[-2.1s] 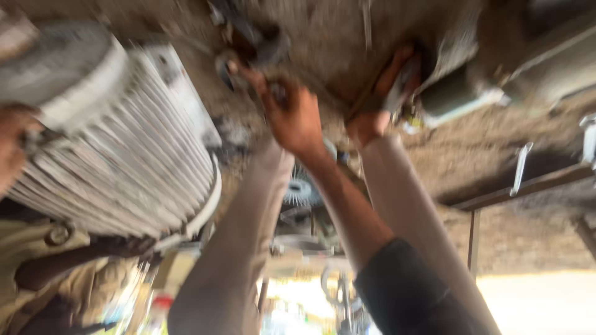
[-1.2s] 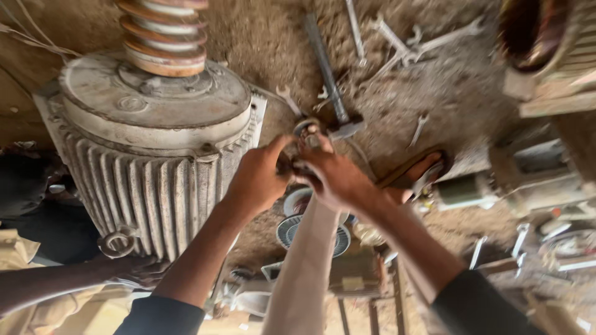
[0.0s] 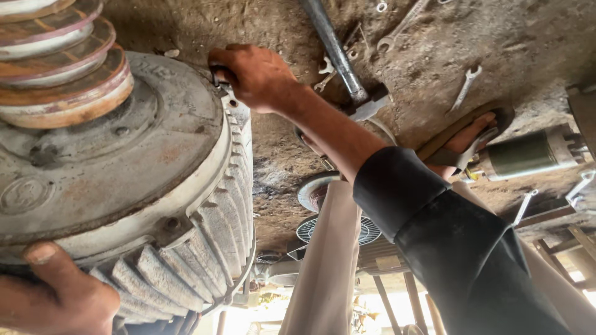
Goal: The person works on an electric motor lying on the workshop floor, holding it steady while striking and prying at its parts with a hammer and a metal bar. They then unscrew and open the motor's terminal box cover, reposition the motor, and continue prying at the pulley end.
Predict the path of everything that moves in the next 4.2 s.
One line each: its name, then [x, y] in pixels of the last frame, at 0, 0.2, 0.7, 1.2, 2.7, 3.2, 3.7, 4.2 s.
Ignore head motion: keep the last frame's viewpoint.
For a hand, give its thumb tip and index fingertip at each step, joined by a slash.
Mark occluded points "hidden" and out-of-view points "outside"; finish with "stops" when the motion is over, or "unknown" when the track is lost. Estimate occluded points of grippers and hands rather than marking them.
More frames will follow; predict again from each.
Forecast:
bunch of hex keys on a ring: [218, 74] [216, 77] [217, 82] [215, 82] [206, 76] [214, 80] [267, 70] [268, 67]
left hand: [51, 262]/[22, 270] [56, 267]/[11, 268] [52, 255]/[0, 241] [48, 255]/outside [38, 255]/outside [42, 249]/outside [84, 229]/[11, 198] [92, 222]/[23, 190]
right hand: [211, 70]/[214, 71] [216, 71]/[220, 75] [211, 81]/[211, 76] [208, 79]/[217, 83] [208, 72]/[221, 90] [214, 85]/[227, 97] [266, 75]/[281, 74] [261, 59]/[283, 70]

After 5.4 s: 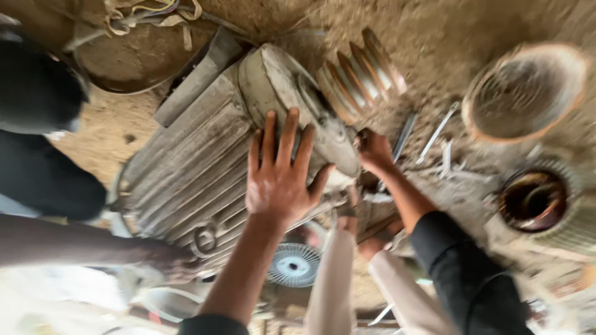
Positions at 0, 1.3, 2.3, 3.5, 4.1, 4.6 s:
bunch of hex keys on a ring: [359, 141] outside [301, 20] [287, 36] [297, 17] [291, 27]
left hand: [331, 167]/[309, 126] [317, 144]/[239, 139] [327, 153]/[248, 171] [457, 81]/[446, 105] [323, 26]/[322, 12] [303, 50]/[294, 36]
right hand: [351, 132]/[354, 133] outside [302, 41]/[297, 27] [289, 49]/[287, 45] [283, 23]/[266, 17] [279, 25]/[271, 22]

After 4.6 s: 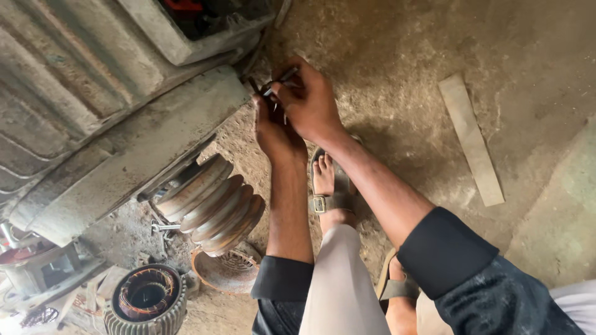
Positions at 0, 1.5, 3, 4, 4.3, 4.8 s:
bunch of hex keys on a ring: [273, 91] [259, 105] [266, 95] stops
left hand: [251, 98]/[267, 85] [249, 109]/[271, 104] [243, 97]/[255, 70] [255, 96]/[263, 80] [260, 107]/[264, 92] [268, 100]/[269, 90]
right hand: [271, 84]/[275, 74] [248, 118]/[254, 105] [254, 110]/[250, 76] [260, 104]/[249, 71] [261, 101]/[261, 56] [267, 97]/[276, 43]

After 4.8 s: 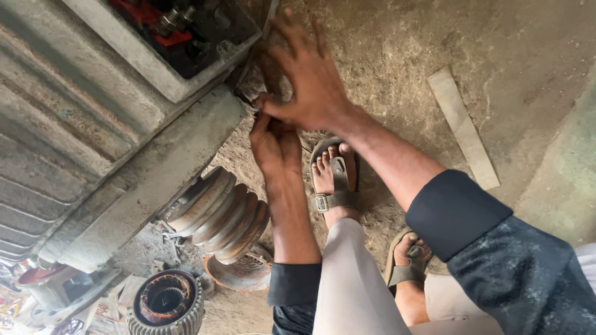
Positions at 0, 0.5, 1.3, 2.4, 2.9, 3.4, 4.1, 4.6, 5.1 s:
bunch of hex keys on a ring: [261, 102] [271, 89] [266, 100] [263, 107] [260, 107] [264, 104] [286, 99] [273, 97] [273, 98]
left hand: [263, 105]/[263, 95] [272, 85]/[261, 82] [271, 80]/[266, 88] [249, 109]/[251, 92] [245, 108]/[249, 93] [247, 102]/[249, 88] [292, 78]/[287, 86] [262, 95]/[272, 91] [252, 100]/[254, 93]
right hand: [262, 104]/[265, 50] [282, 93]/[275, 54] [291, 81]/[284, 51] [272, 105]/[278, 100] [270, 101]/[270, 98] [276, 93]/[276, 92] [303, 75]/outside [305, 83]/[288, 74] [281, 98]/[282, 91]

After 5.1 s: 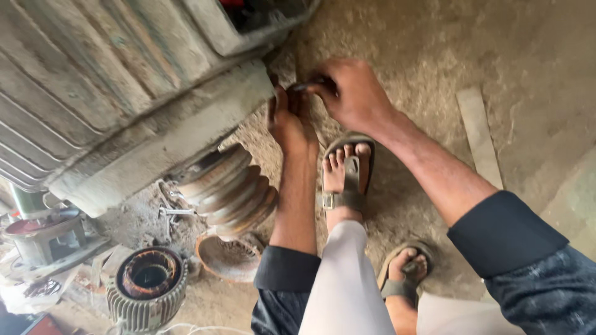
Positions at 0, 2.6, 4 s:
left hand: [278, 90]/[281, 83] [310, 50]/[309, 44] [281, 87]/[282, 74]
right hand: [310, 89]/[313, 82] [353, 46]/[340, 28] [314, 85]/[319, 86]

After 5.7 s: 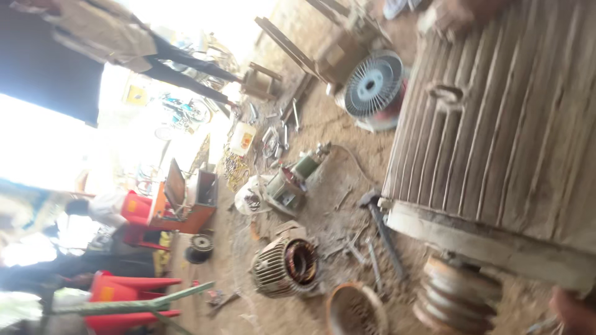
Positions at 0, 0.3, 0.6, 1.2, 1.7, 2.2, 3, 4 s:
bunch of hex keys on a ring: hidden hidden [571, 300] [578, 298] [583, 296] [587, 302] [580, 302] [583, 299]
left hand: [554, 237]/[563, 239] [586, 294]/outside [559, 284]/[574, 281] [553, 272]/[567, 265] [561, 272]/[577, 263] [574, 277]/[586, 275] outside/[587, 278] [561, 273]/[576, 271]

